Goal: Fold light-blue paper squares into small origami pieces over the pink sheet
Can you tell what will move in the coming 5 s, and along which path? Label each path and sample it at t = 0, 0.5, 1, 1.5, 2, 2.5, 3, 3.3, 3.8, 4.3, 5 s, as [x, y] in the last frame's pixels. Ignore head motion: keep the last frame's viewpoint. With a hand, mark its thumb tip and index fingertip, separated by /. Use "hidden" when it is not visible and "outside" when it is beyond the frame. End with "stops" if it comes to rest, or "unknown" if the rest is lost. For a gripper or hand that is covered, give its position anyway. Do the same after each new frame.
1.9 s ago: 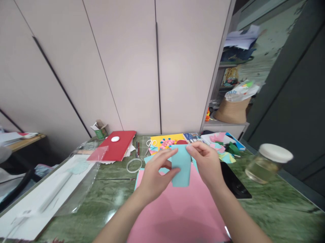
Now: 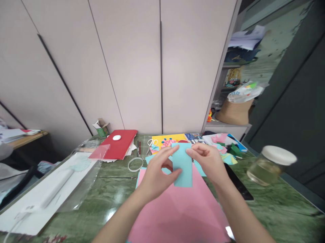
light-blue paper square: [182, 165] [180, 162] [178, 160] [178, 158] [178, 158] [177, 157] [176, 155] [175, 153] [173, 150] [172, 148] [180, 154]
left hand: [177, 171]/[181, 147] [176, 170]/[178, 144] [175, 169]/[175, 142] [175, 168]/[173, 140] [175, 169]/[179, 147] [175, 168]/[177, 144] [174, 167]/[176, 143] [174, 167]/[174, 141] [174, 165]/[169, 138] [174, 163]/[165, 136] [178, 170]/[181, 149]
right hand: [187, 150]/[191, 157] [185, 153]/[189, 159] [184, 153]/[187, 159] [184, 152]/[186, 156] [183, 154]/[187, 159] [182, 154]/[187, 161] [182, 155]/[186, 163] [182, 156]/[186, 164] [182, 157]/[184, 163] [183, 156]/[185, 162] [186, 149]/[189, 155]

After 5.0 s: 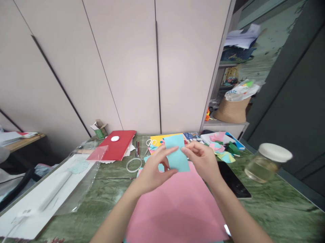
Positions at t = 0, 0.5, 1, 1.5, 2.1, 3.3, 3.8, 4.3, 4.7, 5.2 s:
light-blue paper square: [177, 154] [169, 153] [170, 162] [171, 161] [161, 153] [173, 172] [165, 161] [166, 163] [172, 173] [168, 173]
left hand: [175, 170]/[178, 149] [171, 161]/[174, 150] [174, 162]/[172, 145] [176, 165]/[171, 141] [167, 155]/[155, 133] [171, 158]/[166, 163] [155, 148]/[153, 153] [162, 153]/[159, 158] [169, 166]/[171, 168] [162, 163]/[160, 165]
right hand: [183, 149]/[186, 155] [179, 152]/[178, 154] [178, 156]/[180, 161] [180, 157]/[184, 161] [180, 160]/[185, 164] [178, 162]/[179, 167] [186, 163]/[187, 168] [176, 161]/[174, 161] [175, 166]/[177, 172] [183, 168]/[185, 173]

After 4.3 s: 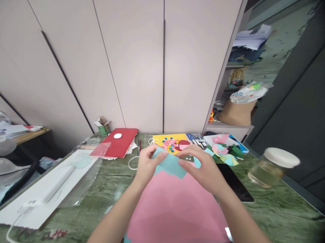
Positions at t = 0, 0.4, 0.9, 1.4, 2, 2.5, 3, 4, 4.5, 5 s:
light-blue paper square: [171, 163] [176, 173] [173, 173] [182, 166] [179, 165] [179, 164] [177, 168] [176, 162] [184, 170] [193, 173]
left hand: [167, 152]/[163, 157] [173, 165]/[175, 167] [166, 162]/[165, 164] [151, 147]/[150, 146] [166, 156]/[165, 160] [167, 156]/[165, 158] [174, 165]/[176, 169] [168, 153]/[163, 159] [175, 160]/[174, 160] [178, 164]/[174, 164]
right hand: [181, 160]/[179, 160] [180, 165]/[182, 172] [188, 168]/[189, 174] [204, 164]/[207, 170] [197, 159]/[195, 162] [194, 154]/[193, 156] [184, 165]/[183, 169] [194, 160]/[185, 144] [192, 160]/[185, 159] [195, 161]/[188, 162]

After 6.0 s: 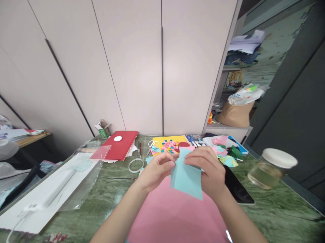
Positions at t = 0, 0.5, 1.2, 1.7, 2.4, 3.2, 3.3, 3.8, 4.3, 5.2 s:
light-blue paper square: [187, 175] [177, 148] [181, 153] [179, 155] [175, 161] [177, 161] [178, 162] [173, 165] [171, 169] [172, 165]
left hand: [175, 162]/[173, 164] [166, 154]/[166, 157] [172, 163]/[176, 160] [171, 162]/[175, 163] [173, 164]/[174, 166] [173, 165]/[172, 167] [175, 166]/[173, 168] [174, 168]/[173, 170] [176, 169]/[167, 158] [171, 157]/[170, 159]
right hand: [189, 160]/[185, 165] [200, 150]/[190, 139] [186, 162]/[185, 158] [183, 163]/[183, 161] [180, 162]/[179, 163] [187, 162]/[183, 164] [186, 163]/[183, 166] [181, 167]/[179, 169] [182, 168]/[179, 171] [179, 160]/[174, 159]

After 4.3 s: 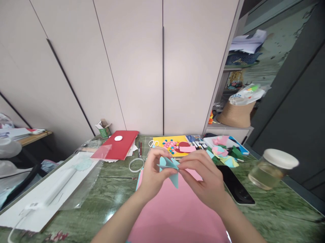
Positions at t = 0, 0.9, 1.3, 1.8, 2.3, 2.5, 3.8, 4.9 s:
light-blue paper square: [172, 169] [173, 165] [174, 164] [174, 159] [173, 157] [172, 156] [175, 168] [176, 158]
left hand: [177, 169]/[168, 158] [172, 156]/[171, 159] [171, 154]/[172, 151] [173, 157]/[173, 152] [171, 157]/[172, 148] [171, 158]/[172, 148] [173, 159]/[172, 161] [173, 160]/[174, 148]
right hand: [184, 168]/[180, 170] [180, 160]/[175, 159] [179, 160]/[174, 150] [177, 161]/[175, 146] [178, 161]/[176, 145] [178, 163]/[177, 143] [177, 160]/[177, 161] [177, 158]/[175, 161]

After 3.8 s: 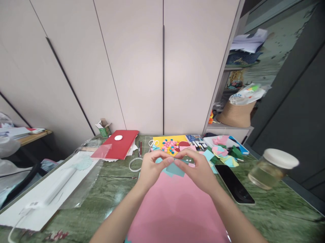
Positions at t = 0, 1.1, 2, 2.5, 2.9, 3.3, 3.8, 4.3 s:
light-blue paper square: [175, 167] [176, 157] [174, 153] [174, 161] [177, 161] [174, 162] [173, 160] [176, 157]
left hand: [173, 158]/[172, 161] [173, 159]/[174, 147] [172, 158]/[171, 144] [172, 158]/[171, 154] [174, 159]/[171, 152] [173, 159]/[174, 157] [174, 164]/[174, 156] [177, 164]/[173, 158]
right hand: [177, 159]/[177, 161] [177, 157]/[175, 161] [178, 158]/[183, 164] [178, 158]/[179, 160] [183, 153]/[185, 159] [178, 157]/[177, 157] [178, 156]/[178, 158] [180, 155]/[181, 156]

